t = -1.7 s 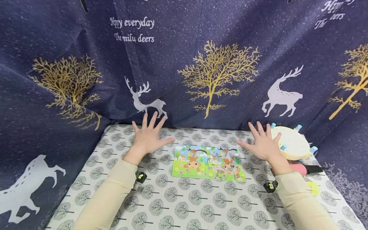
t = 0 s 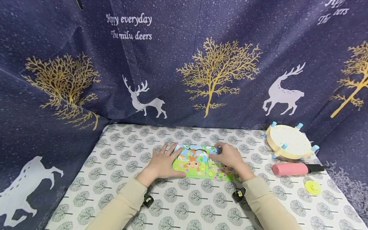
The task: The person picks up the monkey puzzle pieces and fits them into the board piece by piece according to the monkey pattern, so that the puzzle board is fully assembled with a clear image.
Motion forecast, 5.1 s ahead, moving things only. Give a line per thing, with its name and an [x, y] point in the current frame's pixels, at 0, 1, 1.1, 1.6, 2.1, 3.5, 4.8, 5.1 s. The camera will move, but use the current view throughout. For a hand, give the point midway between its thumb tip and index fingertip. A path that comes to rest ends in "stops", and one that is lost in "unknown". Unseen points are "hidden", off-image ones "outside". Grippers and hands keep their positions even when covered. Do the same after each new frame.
blue sky corner puzzle piece with leaves: [213, 150] [213, 149] [213, 149] [212, 149] [212, 148] [185, 148] stops
right hand: [211, 152] [212, 150] [213, 150] [214, 149] [214, 147] [187, 150] [192, 148] [209, 146]

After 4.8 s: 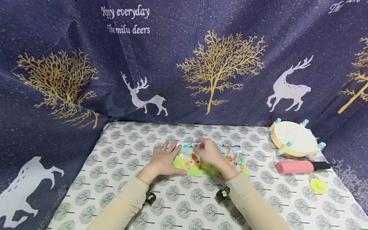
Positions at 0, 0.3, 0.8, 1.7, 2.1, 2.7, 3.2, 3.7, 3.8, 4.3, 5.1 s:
puzzle piece with branch and monkey tail: [225, 149] [225, 149] [225, 149] [223, 148] [223, 148] [224, 149] [223, 149] [223, 147] [221, 146] [208, 147] [194, 146]
right hand: [194, 146] [211, 144] [226, 146] [226, 148] [226, 148] [228, 146] [229, 146] [228, 144] [226, 143] [212, 145] [197, 146]

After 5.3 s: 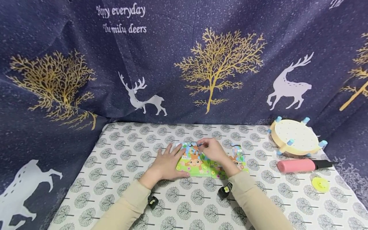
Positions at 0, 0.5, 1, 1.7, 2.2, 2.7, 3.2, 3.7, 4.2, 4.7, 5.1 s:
blue corner puzzle piece with curved branch: [236, 149] [236, 149] [236, 149] [236, 149] [237, 149] [237, 148] [236, 148] [236, 147] [237, 147] [236, 146] [230, 145]
right hand: [196, 147] [197, 147] [198, 147] [204, 147] [223, 143] [236, 146] [236, 148] [238, 148] [240, 145] [240, 143] [234, 141]

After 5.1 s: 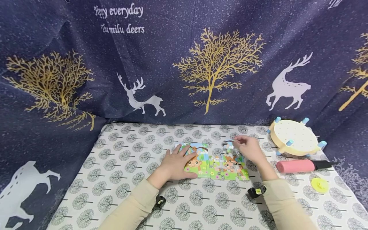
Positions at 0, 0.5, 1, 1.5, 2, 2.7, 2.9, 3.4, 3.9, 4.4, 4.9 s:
blue corner puzzle piece with curved branch: [229, 145] [213, 148] [203, 148] stops
right hand: [233, 142] [217, 145] [205, 147] [203, 146] [208, 146] [216, 155] [217, 157] [216, 162] [217, 161] stops

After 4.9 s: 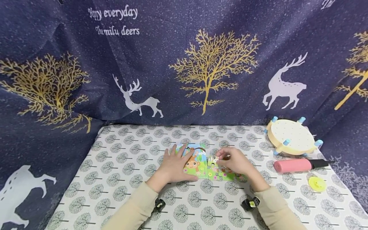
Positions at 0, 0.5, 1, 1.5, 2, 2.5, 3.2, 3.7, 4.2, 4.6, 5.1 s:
puzzle piece with small white house: [213, 161] [213, 162] [214, 161] [206, 159] [189, 159] [181, 158] stops
left hand: [195, 164] [182, 164] [178, 165] stops
right hand: [216, 161] [217, 161] [216, 160] [210, 158] [193, 159] [183, 159] [183, 159] [187, 158] [208, 152] [225, 154] [226, 161]

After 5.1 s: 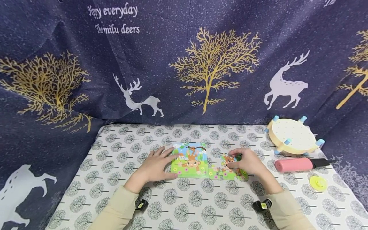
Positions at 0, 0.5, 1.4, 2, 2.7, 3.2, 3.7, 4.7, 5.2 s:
puzzle piece with orange monkey body: [227, 160] [227, 160] [225, 160] [224, 159] [217, 157] [197, 156] [190, 156] stops
right hand: [227, 160] [227, 162] [227, 163] [227, 161] [217, 155] [200, 156] [192, 156] [191, 156] [195, 154]

